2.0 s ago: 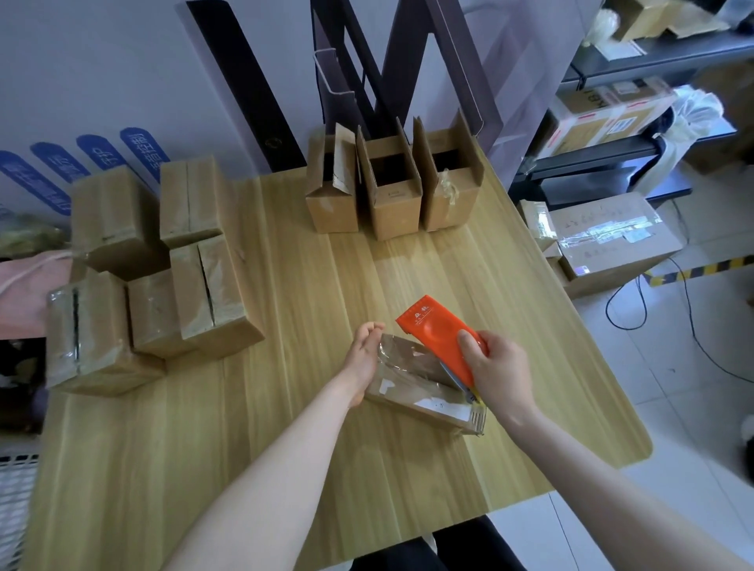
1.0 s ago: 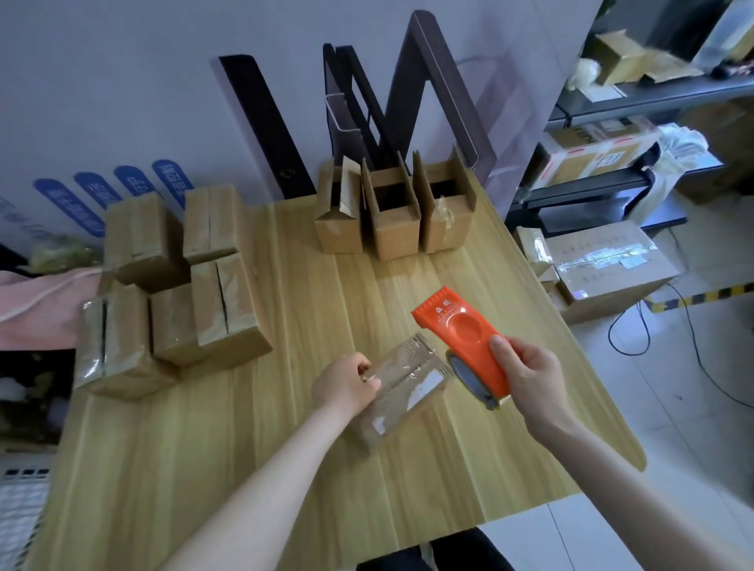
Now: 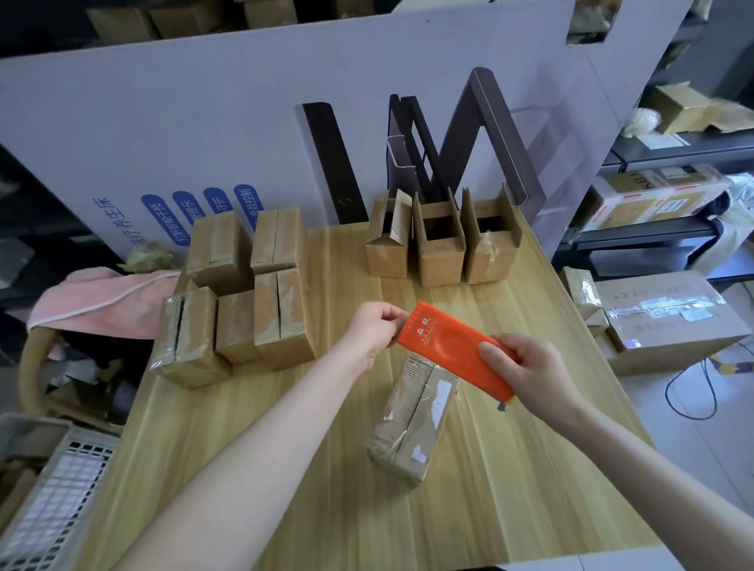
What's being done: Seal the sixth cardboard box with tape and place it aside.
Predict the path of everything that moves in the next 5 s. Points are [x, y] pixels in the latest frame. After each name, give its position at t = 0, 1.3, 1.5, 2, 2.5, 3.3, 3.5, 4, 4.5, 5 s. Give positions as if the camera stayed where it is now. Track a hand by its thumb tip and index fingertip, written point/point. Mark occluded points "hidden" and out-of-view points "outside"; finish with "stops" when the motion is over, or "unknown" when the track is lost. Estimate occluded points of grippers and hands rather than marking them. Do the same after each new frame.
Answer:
orange tape dispenser: [457, 350] [491, 389] [485, 386] [463, 367] [482, 356] [468, 354] [467, 353] [467, 353] [467, 348] [492, 334]
small cardboard box with white label scraps: [413, 418] [414, 420] [417, 425] [421, 422] [441, 402] [442, 401] [443, 400] [450, 401] [447, 397] [407, 374]
left hand: [407, 320]/[410, 322] [397, 356]/[403, 356] [389, 357]/[376, 359] [405, 362]/[404, 355] [389, 370]/[385, 379] [404, 347]/[399, 360] [401, 350]/[409, 359] [420, 371]/[409, 343] [418, 374]/[410, 358] [413, 392]/[378, 392]
right hand: [482, 344]/[481, 361] [501, 378]/[513, 387] [496, 377]/[512, 388] [487, 388]/[482, 376] [497, 352]/[513, 368] [486, 351]/[488, 377] [487, 351]/[489, 378] [486, 351]/[486, 376] [488, 346]/[490, 372] [515, 329]/[508, 350]

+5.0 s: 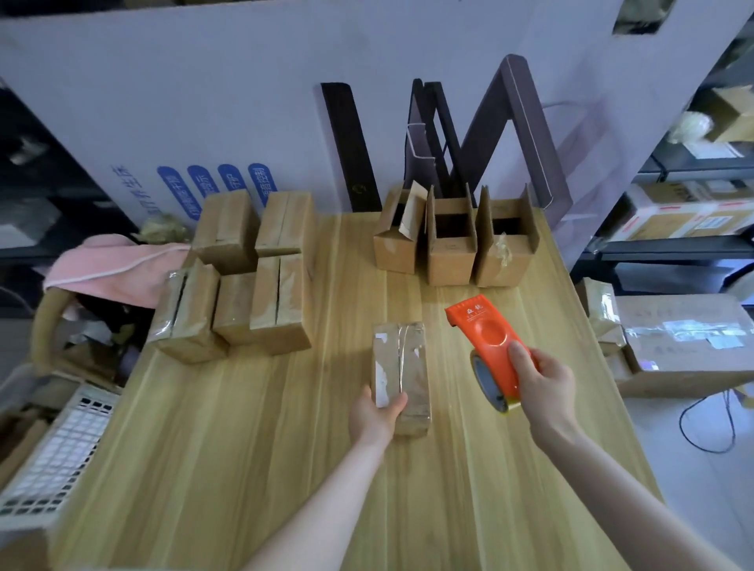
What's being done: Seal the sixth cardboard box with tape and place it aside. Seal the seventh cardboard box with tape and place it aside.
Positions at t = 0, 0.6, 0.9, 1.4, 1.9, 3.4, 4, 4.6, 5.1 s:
orange tape dispenser: [489, 345] [455, 288] [429, 268] [411, 267] [442, 292] [527, 355] [524, 353] [476, 324] [511, 375]
small cardboard box with white label scraps: [401, 374] [337, 249] [342, 234] [340, 225] stops
small brown cardboard box: [399, 231] [399, 231] [399, 231] [399, 231] [400, 226] [429, 391] [419, 391] stops
left hand: [403, 394]/[368, 389] [329, 251]/[308, 250] [329, 220]/[303, 207] [357, 235]/[344, 213] [410, 203]/[390, 193] [406, 374]/[430, 350] [446, 313]/[456, 320] [410, 295]/[414, 293] [334, 328]/[334, 329]
right hand: [514, 343]/[505, 364] [477, 284]/[467, 300] [448, 267]/[436, 279] [428, 269]/[416, 275] [456, 294]/[447, 302] [558, 350]/[539, 362] [558, 347]/[536, 355] [502, 310]/[494, 328] [538, 360]/[539, 379]

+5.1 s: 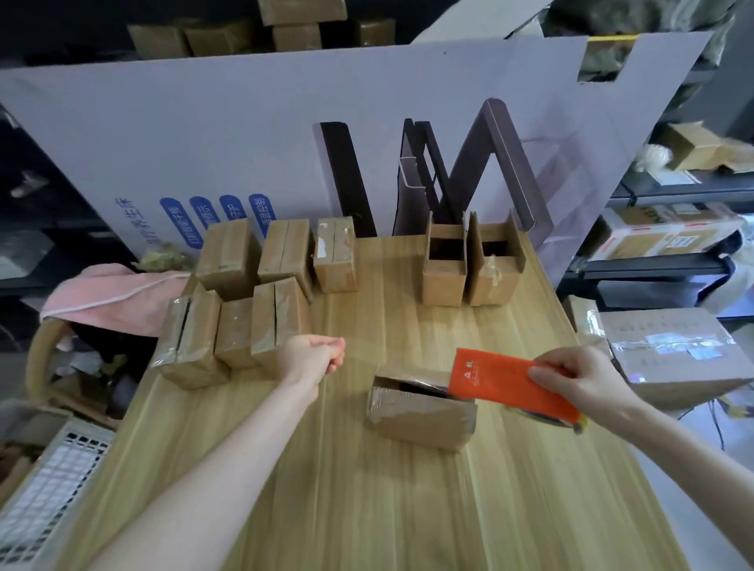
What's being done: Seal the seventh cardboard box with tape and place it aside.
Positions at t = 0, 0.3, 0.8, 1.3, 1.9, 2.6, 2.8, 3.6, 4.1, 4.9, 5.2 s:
orange tape dispenser: [509, 385] [480, 383] [466, 392] [465, 394] [465, 395] [474, 399] [492, 403] [492, 398] [511, 385] [474, 367] [473, 355]
small brown cardboard box: [422, 410] [422, 410] [422, 410] [422, 410] [420, 408] [424, 408] [428, 409] [432, 404] [414, 399] [390, 432] [390, 432]
left hand: [341, 347]/[340, 349] [343, 357]/[345, 364] [344, 375]/[345, 380] [360, 390]/[360, 392] [376, 390]/[372, 382] [426, 375]/[420, 368] [426, 375]/[418, 374] [426, 375]/[419, 377] [410, 391]/[386, 379] [424, 321]/[436, 339] [424, 326]/[424, 325]
right hand: [532, 370]/[535, 387] [492, 365]/[498, 374] [480, 368]/[489, 378] [484, 372]/[492, 382] [487, 375]/[492, 387] [491, 381]/[497, 395] [511, 391]/[514, 401] [506, 392]/[521, 400] [533, 380]/[532, 389] [504, 369]/[496, 370] [501, 354]/[494, 359]

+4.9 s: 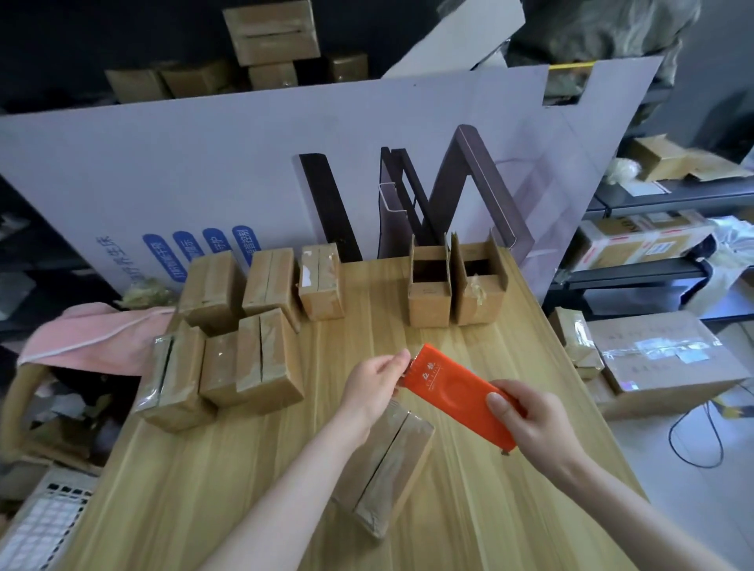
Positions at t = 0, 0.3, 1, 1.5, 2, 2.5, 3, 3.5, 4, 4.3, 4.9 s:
orange tape dispenser: [459, 396] [457, 384] [529, 441] [506, 445] [472, 445] [455, 438] [440, 425] [443, 445] [440, 394] [433, 402] [435, 400]
small brown cardboard box: [384, 466] [384, 466] [384, 466] [384, 466] [384, 466] [384, 465] [389, 468] [387, 466] [414, 445] stops
left hand: [407, 351]/[420, 368] [408, 355]/[407, 355] [363, 370]/[363, 370] [370, 378]/[368, 382] [377, 400]/[379, 401] [381, 396]/[375, 396] [390, 408]/[381, 398] [387, 406]/[382, 394] [374, 434]/[363, 459] [364, 403]/[345, 392] [374, 392]/[389, 400]
right hand: [490, 396]/[481, 398] [485, 381]/[478, 387] [562, 441]/[559, 454] [527, 438]/[528, 451] [488, 437]/[498, 443] [467, 431]/[482, 441] [455, 408]/[467, 429] [459, 439]/[468, 453] [458, 389]/[464, 417] [453, 394]/[457, 422] [456, 394]/[463, 424]

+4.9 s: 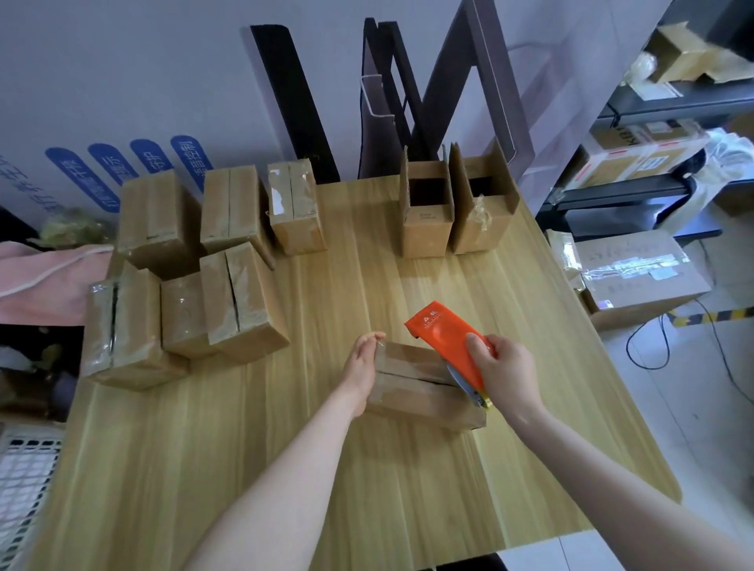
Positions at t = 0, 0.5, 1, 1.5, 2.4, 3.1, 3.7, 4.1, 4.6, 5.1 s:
orange tape dispenser: [449, 343] [459, 345] [498, 344] [482, 334] [557, 347] [543, 377] [485, 376] [471, 368] [455, 361] [485, 337]
small brown cardboard box: [422, 386] [421, 387] [415, 398] [405, 415] [405, 415] [405, 415] [398, 409] [406, 412] [408, 409] [434, 394]
left hand: [374, 335]/[390, 342] [363, 327]/[385, 338] [405, 386]/[377, 362] [389, 286]/[417, 328] [326, 274]/[337, 267] [367, 328]/[367, 319] [378, 347]/[374, 339] [395, 345]/[388, 335] [395, 346]/[393, 337] [378, 355]/[373, 366]
right hand: [473, 335]/[481, 367] [487, 339]/[484, 365] [534, 340]/[517, 360] [520, 320]/[501, 346] [591, 334]/[585, 359] [559, 368]/[572, 387] [495, 364]/[509, 372] [485, 353]/[497, 362] [468, 364]/[464, 361] [508, 327]/[514, 350]

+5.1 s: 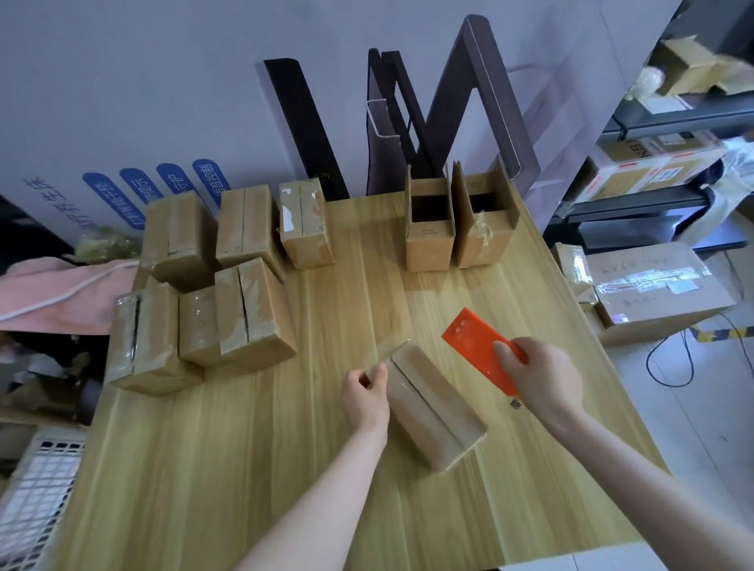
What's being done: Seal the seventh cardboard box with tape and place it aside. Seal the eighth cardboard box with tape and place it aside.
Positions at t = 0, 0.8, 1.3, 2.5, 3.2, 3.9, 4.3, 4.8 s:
orange tape dispenser: [481, 350] [459, 361] [459, 360] [458, 287] [468, 268] [532, 333] [530, 353] [511, 368]
small brown cardboard box: [432, 405] [428, 395] [433, 394] [367, 263] [354, 219] stops
small brown cardboard box: [430, 223] [430, 223] [430, 223] [430, 223] [430, 216] [426, 364] [462, 400] [452, 405]
left hand: [379, 366]/[374, 377] [379, 347]/[384, 361] [402, 371]/[384, 346] [366, 293]/[393, 267] [422, 222]/[401, 200] [376, 342]/[396, 318] [475, 387]/[430, 348] [444, 392]/[436, 360]
right hand: [502, 341]/[510, 363] [480, 352]/[484, 381] [483, 351]/[488, 381] [480, 280]/[472, 298] [488, 265]/[476, 271] [563, 327]/[551, 353] [560, 347]/[547, 371] [541, 359]/[528, 382]

